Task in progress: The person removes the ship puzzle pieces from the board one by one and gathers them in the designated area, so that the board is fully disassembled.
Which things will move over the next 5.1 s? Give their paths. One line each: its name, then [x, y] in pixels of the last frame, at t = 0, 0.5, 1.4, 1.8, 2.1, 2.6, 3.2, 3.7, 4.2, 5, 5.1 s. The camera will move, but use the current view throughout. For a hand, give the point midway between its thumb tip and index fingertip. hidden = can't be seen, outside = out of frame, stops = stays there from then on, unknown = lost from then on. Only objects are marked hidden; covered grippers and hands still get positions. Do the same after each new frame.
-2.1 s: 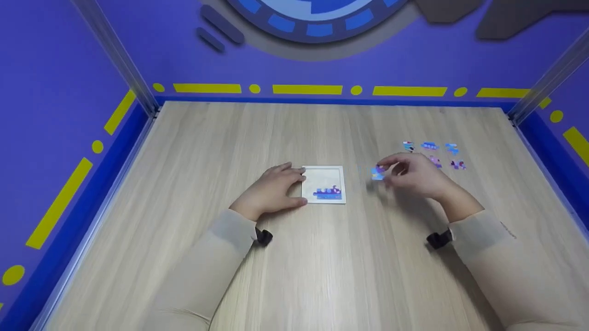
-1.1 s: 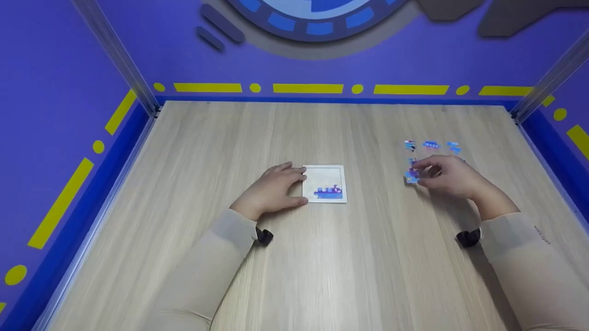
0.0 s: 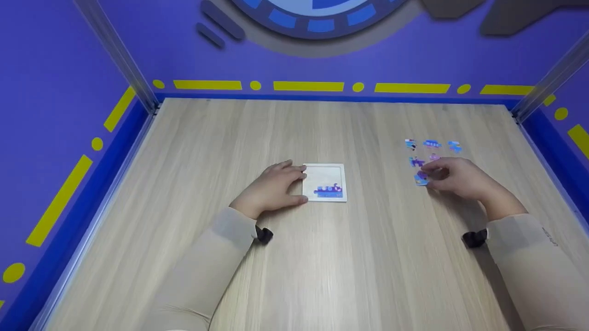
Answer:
right hand: [426, 181] [425, 179] [389, 152] [367, 149] [352, 153] [339, 165] [332, 178] [330, 189] [328, 194] stops

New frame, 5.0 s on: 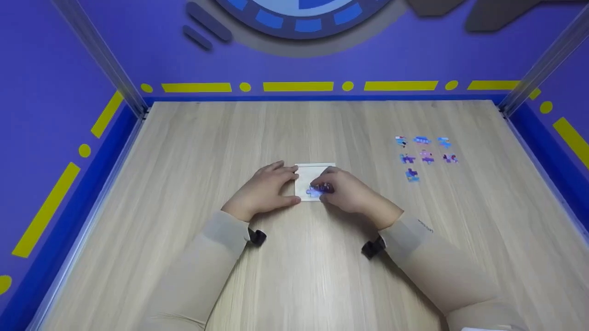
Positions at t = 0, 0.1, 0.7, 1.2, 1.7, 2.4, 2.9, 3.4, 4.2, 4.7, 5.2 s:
wide blue and purple puzzle piece: [316, 191] [316, 191] [315, 191] [316, 191] [314, 192] [342, 179] [387, 177] [423, 173] [433, 174] stops
right hand: [321, 195] [320, 195] [320, 195] [320, 195] [318, 196] [345, 184] [389, 182] [425, 178] [436, 178] [434, 177] [407, 171]

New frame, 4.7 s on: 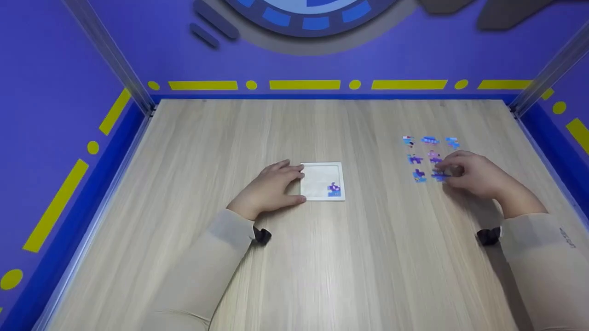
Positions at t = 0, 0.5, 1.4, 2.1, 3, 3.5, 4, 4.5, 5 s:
blue and magenta corner puzzle piece: [334, 189] [334, 189] [334, 189] [334, 189] [336, 193] [336, 193] [338, 188] [347, 180] [384, 170]
right hand: [442, 178] [415, 172] [350, 163] [336, 189] [336, 199] [336, 199] [338, 192] [348, 185] [384, 176]

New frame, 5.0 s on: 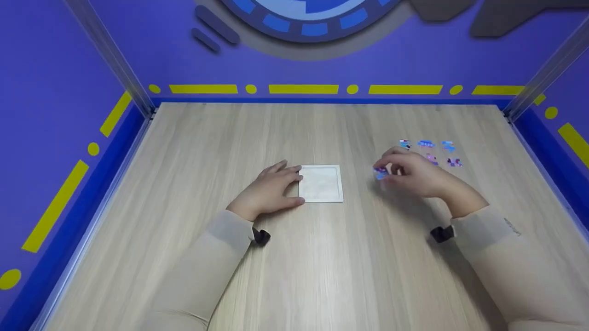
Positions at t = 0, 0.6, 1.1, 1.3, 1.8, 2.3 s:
blue and magenta corner puzzle piece: [381, 172] [427, 174] [448, 176] [452, 178] [457, 179] [458, 181]
right hand: [381, 179] [427, 177] [448, 180] [451, 181] [457, 183] [458, 183]

